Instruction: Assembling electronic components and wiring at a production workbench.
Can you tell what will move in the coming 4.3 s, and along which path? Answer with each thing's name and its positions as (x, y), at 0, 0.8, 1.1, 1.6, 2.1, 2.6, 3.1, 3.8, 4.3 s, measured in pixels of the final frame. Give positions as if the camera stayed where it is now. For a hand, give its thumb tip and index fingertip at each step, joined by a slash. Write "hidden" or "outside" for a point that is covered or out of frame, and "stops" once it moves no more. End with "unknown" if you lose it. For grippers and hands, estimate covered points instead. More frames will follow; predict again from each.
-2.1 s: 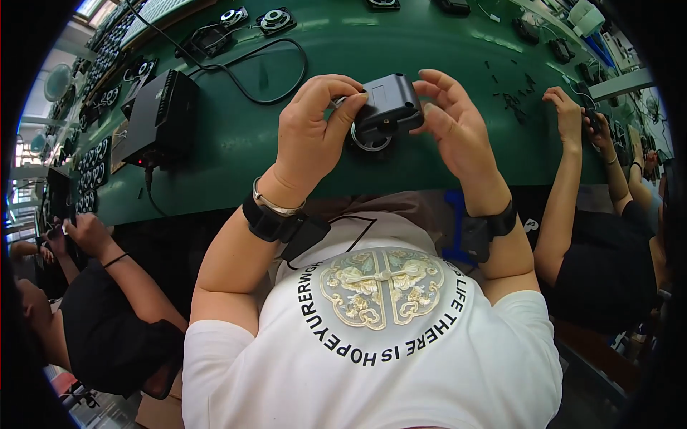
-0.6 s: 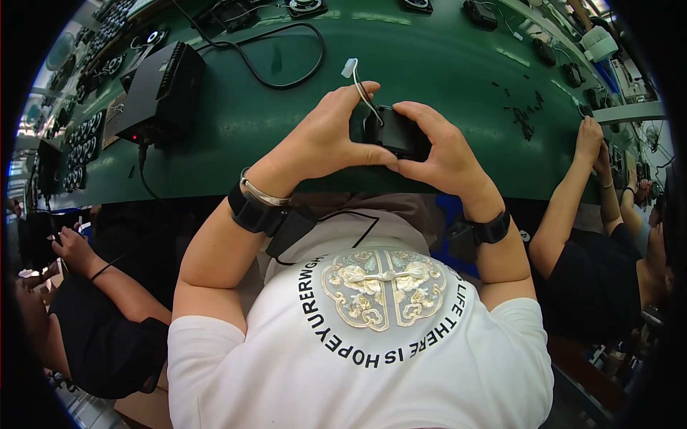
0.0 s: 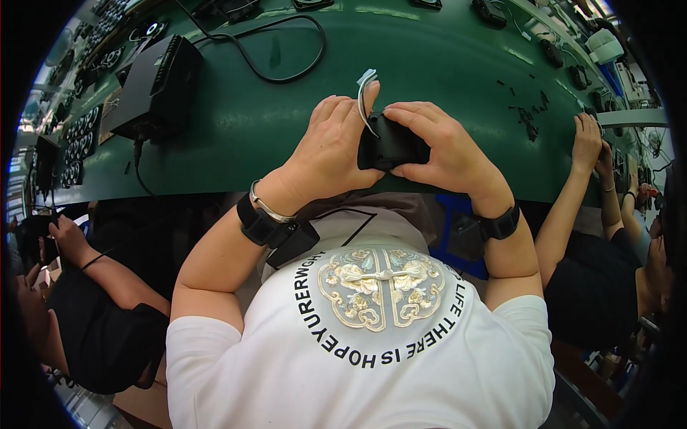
black plastic speaker housing: (393, 143) (378, 130) stops
small black screw: hidden hidden hidden (444, 102) (396, 107) hidden hidden hidden hidden
small black screw: hidden hidden hidden hidden hidden hidden (453, 119) (409, 140) hidden
left hand: (372, 168)/(375, 85) (382, 159)/(390, 120) (376, 158)/(389, 121) (366, 162)/(394, 129) stops
right hand: (404, 167)/(388, 111) (375, 156)/(399, 106) (493, 76)/(498, 71) (447, 101)/(443, 100) (403, 110)/(401, 102) (511, 89)/(513, 89) (456, 131)/(452, 119) (411, 146)/(414, 141) (480, 120)/(487, 107)

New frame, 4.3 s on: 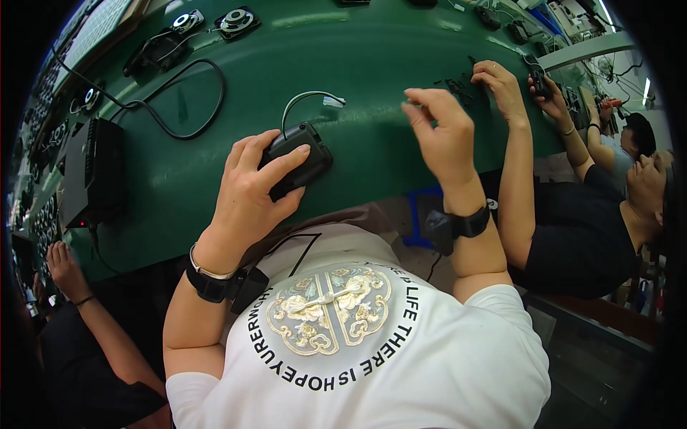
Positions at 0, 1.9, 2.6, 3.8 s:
black plastic speaker housing: (297, 160) (302, 157) (298, 156) outside
left hand: (291, 189)/(306, 150) (294, 187)/(308, 148) (299, 187)/(311, 150) (303, 6)/outside
right hand: (406, 110)/(410, 95) (456, 93)/(456, 87) (389, 104)/(386, 101) (434, 130)/(435, 126)

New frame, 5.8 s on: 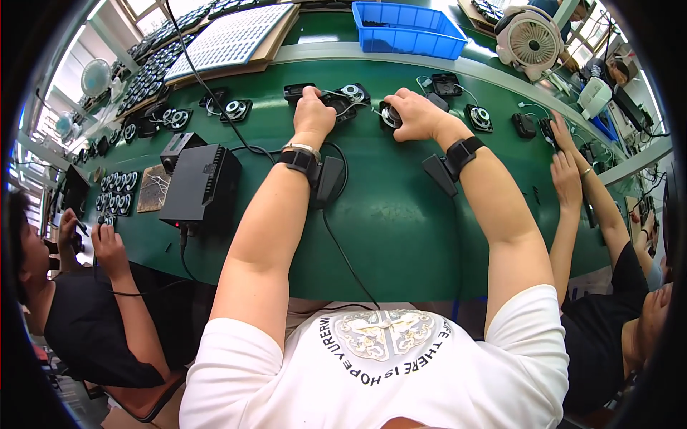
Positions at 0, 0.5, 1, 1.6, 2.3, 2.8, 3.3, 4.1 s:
black plastic speaker housing: (337, 107) (344, 197) (384, 235) (411, 234) (400, 233) (400, 249) (393, 250) (392, 252)
speaker driver on black plate: (390, 116) (386, 222) (391, 270) (391, 270) (391, 270) hidden hidden hidden
left hand: (329, 105)/(315, 95) (347, 168)/(351, 158) (385, 211)/(376, 190) (410, 200)/(398, 191) (395, 168)/(397, 181) (400, 227)/(404, 220) (399, 219)/(401, 213) (377, 263)/(398, 199)
right hand: (398, 134)/(385, 103) (386, 236)/(389, 186) (384, 232)/(379, 213) (421, 206)/(419, 178) (391, 242)/(412, 199) (389, 252)/(407, 211) (383, 259)/(395, 214) (399, 267)/(396, 221)

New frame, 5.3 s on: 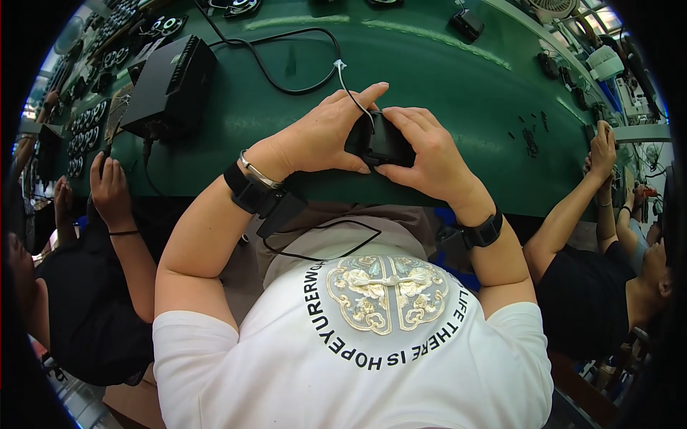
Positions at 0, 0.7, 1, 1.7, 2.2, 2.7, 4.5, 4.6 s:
black plastic speaker housing: (383, 139) (385, 134) (380, 128) (366, 146) (378, 147) stops
left hand: (359, 167)/(386, 84) (371, 163)/(377, 121) (380, 156)/(384, 122) (352, 173)/(381, 135) (362, 170)/(394, 135) (366, 176)/(399, 143) (362, 174)/(392, 143) unknown

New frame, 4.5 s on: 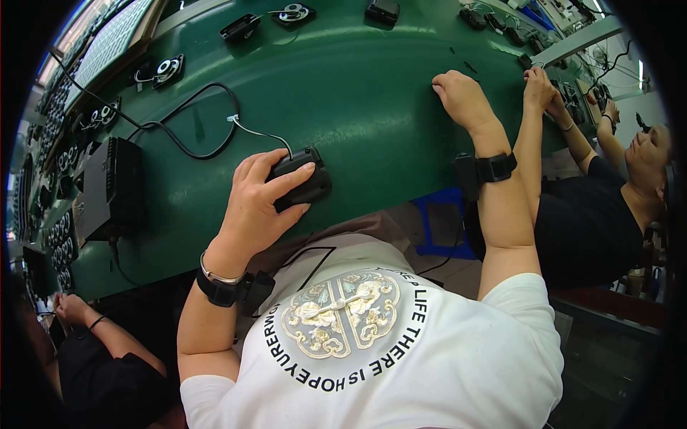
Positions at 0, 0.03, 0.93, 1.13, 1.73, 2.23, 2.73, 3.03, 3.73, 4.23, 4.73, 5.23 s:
small black screw: hidden hidden hidden hidden hidden hidden hidden hidden hidden (346, 140) (281, 158) hidden
right hand: (437, 84)/(438, 83) (437, 85)/(437, 83) (330, 181)/(331, 177) (332, 181)/(333, 178) (461, 108)/(465, 105) (458, 100)/(465, 101) (314, 202)/(311, 196) (306, 196)/(305, 193) (453, 90)/(456, 89) (357, 135)/(351, 129) (291, 159)/(287, 152) (371, 101)/(370, 96)

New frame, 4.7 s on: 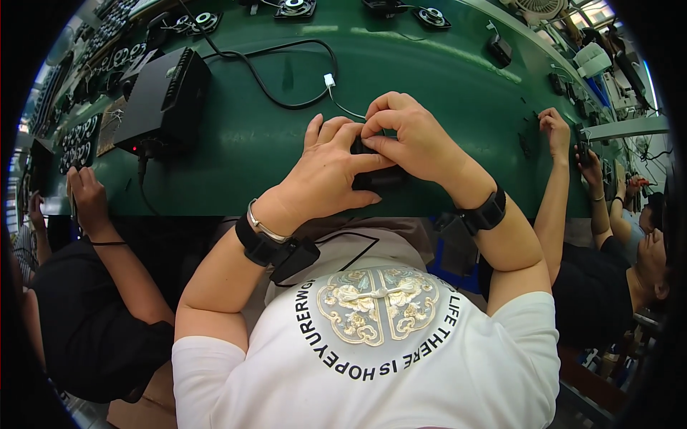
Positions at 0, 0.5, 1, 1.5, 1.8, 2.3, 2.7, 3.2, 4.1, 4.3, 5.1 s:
black plastic speaker housing: (378, 166) (388, 160) outside outside outside outside outside outside hidden hidden hidden
blue plastic bin: hidden outside outside outside outside outside outside outside (443, 56) (440, 52) (456, 60)
handful of black screws: hidden hidden hidden hidden hidden hidden hidden hidden (358, 83) (360, 85) (417, 77)
left hand: (366, 198)/(390, 166) (365, 182)/(392, 150) (341, 5)/outside (342, 16)/outside outside outside outside outside (351, 82)/(348, 43) (350, 76)/(346, 42) (370, 74)/(367, 44)
right hand: (371, 142)/(370, 135) (450, 119)/(451, 114) (437, 110)/(439, 112) (444, 116)/(445, 118) (444, 116)/(446, 118) (440, 126)/(444, 127) (449, 140)/(451, 142) (460, 171)/(462, 170) (370, 131)/(345, 62) (362, 127)/(351, 71) (401, 56)/(401, 44)

